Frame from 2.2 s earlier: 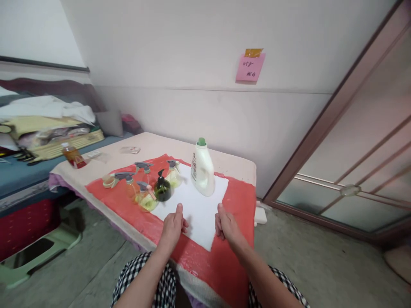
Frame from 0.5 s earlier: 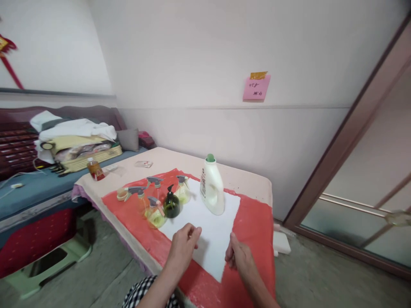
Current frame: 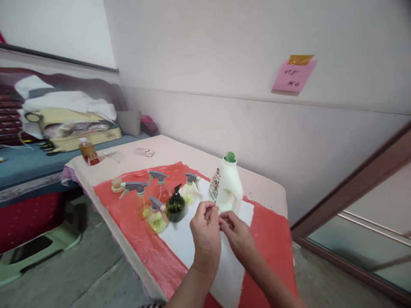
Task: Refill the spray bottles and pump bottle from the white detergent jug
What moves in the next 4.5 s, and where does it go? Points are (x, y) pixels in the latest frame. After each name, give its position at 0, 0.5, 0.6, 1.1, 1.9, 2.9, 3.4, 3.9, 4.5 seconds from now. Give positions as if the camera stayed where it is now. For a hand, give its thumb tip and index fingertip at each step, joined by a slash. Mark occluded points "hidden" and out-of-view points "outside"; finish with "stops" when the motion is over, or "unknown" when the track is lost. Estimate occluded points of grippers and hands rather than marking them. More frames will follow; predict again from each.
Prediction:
white detergent jug: (227, 186) (227, 186) (227, 186) (227, 186) (227, 186) (227, 186) hidden hidden (289, 231)
pale yellow spray bottle: (189, 193) (194, 194) (213, 209) (252, 281) (236, 264) (209, 219) (205, 216) (212, 217) (223, 230)
grey and pale green spray trigger head: (192, 178) (199, 178) (215, 185) (279, 220) (274, 208) (268, 222) (264, 221) hidden hidden
left hand: (216, 206)/(217, 207) (206, 200)/(206, 200) (211, 205)/(206, 197) (276, 272)/(266, 245) (257, 254)/(249, 239) (221, 218)/(210, 204) (213, 212)/(204, 199) (218, 218)/(210, 206) (229, 224)/(217, 215)
right hand: (218, 218)/(219, 221) (202, 181)/(202, 185) (218, 189)/(217, 192) (282, 215)/(270, 223) (257, 228)/(256, 215) (270, 220)/(272, 218) unknown

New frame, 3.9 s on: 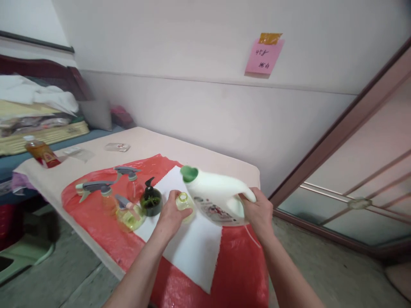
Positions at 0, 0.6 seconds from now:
pale yellow spray bottle: (185, 207) (193, 218)
left hand: (190, 207)/(183, 196) (200, 211)/(188, 205)

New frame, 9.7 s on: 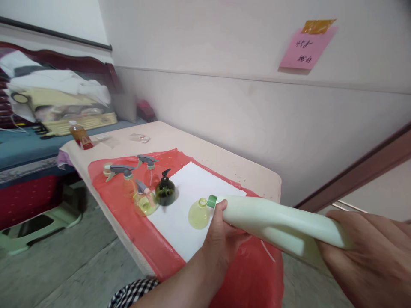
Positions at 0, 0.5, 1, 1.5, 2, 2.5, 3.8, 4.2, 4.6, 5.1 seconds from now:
white detergent jug: (279, 227) (282, 227) (271, 186) (237, 185) (235, 179) stops
pale yellow spray bottle: (200, 214) (200, 214) (200, 214) (202, 213) (204, 212) (223, 214) (234, 222) (241, 238) (238, 234) (235, 225)
grey and pale green spray trigger head: hidden hidden hidden (259, 210) (251, 206) hidden (276, 203) (289, 212) (262, 196) (260, 185)
left hand: (225, 199)/(241, 202) (226, 198)/(237, 201) (211, 186)/(205, 183) (204, 222)/(198, 196) (207, 221)/(205, 203) (228, 228)/(222, 208) (242, 238)/(234, 204) (254, 256)/(245, 215) (252, 240)/(245, 209) (244, 234)/(235, 204)

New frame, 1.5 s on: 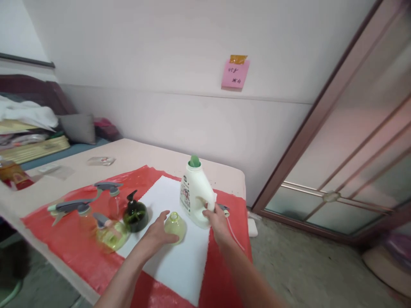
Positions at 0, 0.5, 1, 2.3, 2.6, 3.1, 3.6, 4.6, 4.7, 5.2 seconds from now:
pale yellow spray bottle: (175, 228) (176, 226) (189, 224) (198, 229) (204, 242) (201, 239) (199, 231) (192, 226) (189, 226) (204, 255)
grey and pale green spray trigger head: (224, 210) (221, 207) hidden (221, 203) (228, 209) (210, 200) (208, 191) (202, 186) (192, 181) (217, 207)
left hand: (177, 236)/(170, 212) (179, 235)/(177, 217) (195, 235)/(189, 218) (206, 242)/(197, 212) (214, 255)/(207, 219) (212, 240)/(206, 214) (207, 237)/(199, 211) (200, 227)/(189, 207) (198, 226)/(189, 205) (216, 265)/(217, 230)
right hand: (206, 202)/(205, 202) (222, 204)/(225, 202) unknown

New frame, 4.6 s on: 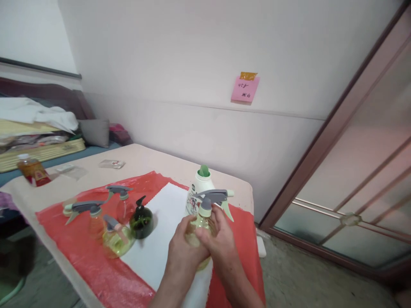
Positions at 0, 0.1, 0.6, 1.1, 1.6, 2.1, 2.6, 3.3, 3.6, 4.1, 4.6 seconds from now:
pale yellow spray bottle: (200, 239) (197, 238) (213, 271) (208, 251) (248, 212) (233, 206) stops
grey and pale green spray trigger head: (213, 198) (204, 192) (229, 221) (222, 212) (261, 192) (239, 190) stops
dark green pump bottle: (141, 222) (141, 222) (141, 222) (141, 222) (141, 222) (141, 222) (141, 222) (136, 227) (143, 221) (191, 242) (190, 249)
black pump head: (140, 203) (140, 203) (140, 203) (140, 203) (140, 203) (140, 203) (140, 203) (140, 204) (142, 201) (179, 209) (178, 208)
left hand: (209, 240)/(197, 218) (207, 239)/(198, 215) (228, 283)/(227, 245) (223, 253)/(207, 228) (200, 221)/(193, 220) (203, 232)/(201, 232) (189, 230)/(191, 230) (155, 214)/(151, 202) (156, 211)/(152, 199) (178, 219)/(181, 209) (181, 215)/(185, 212)
right hand: (198, 228)/(203, 204) (204, 245)/(203, 202) (225, 235)/(219, 198) (212, 224)/(214, 200) (251, 193)/(251, 194) (239, 196)/(242, 194) (242, 215)/(246, 213) (236, 218)/(239, 214) (233, 221)/(234, 217) (191, 266)/(199, 218) (191, 274)/(194, 221)

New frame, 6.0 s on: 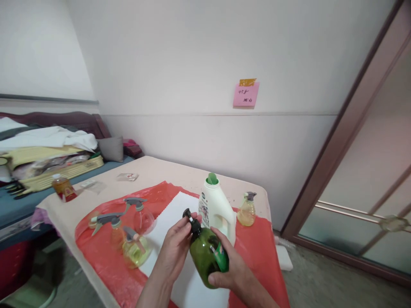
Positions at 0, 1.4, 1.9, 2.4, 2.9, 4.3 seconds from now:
white detergent jug: (216, 210) (216, 210) (215, 211) (233, 229) (269, 262) (270, 255)
dark green pump bottle: (209, 257) (196, 255) (194, 258) stops
black pump head: (191, 219) (167, 212) stops
left hand: (191, 221)/(196, 215) (174, 213)/(175, 219) stops
right hand: (208, 280)/(210, 228) (196, 261)/(210, 237) (209, 207)/(219, 204) unknown

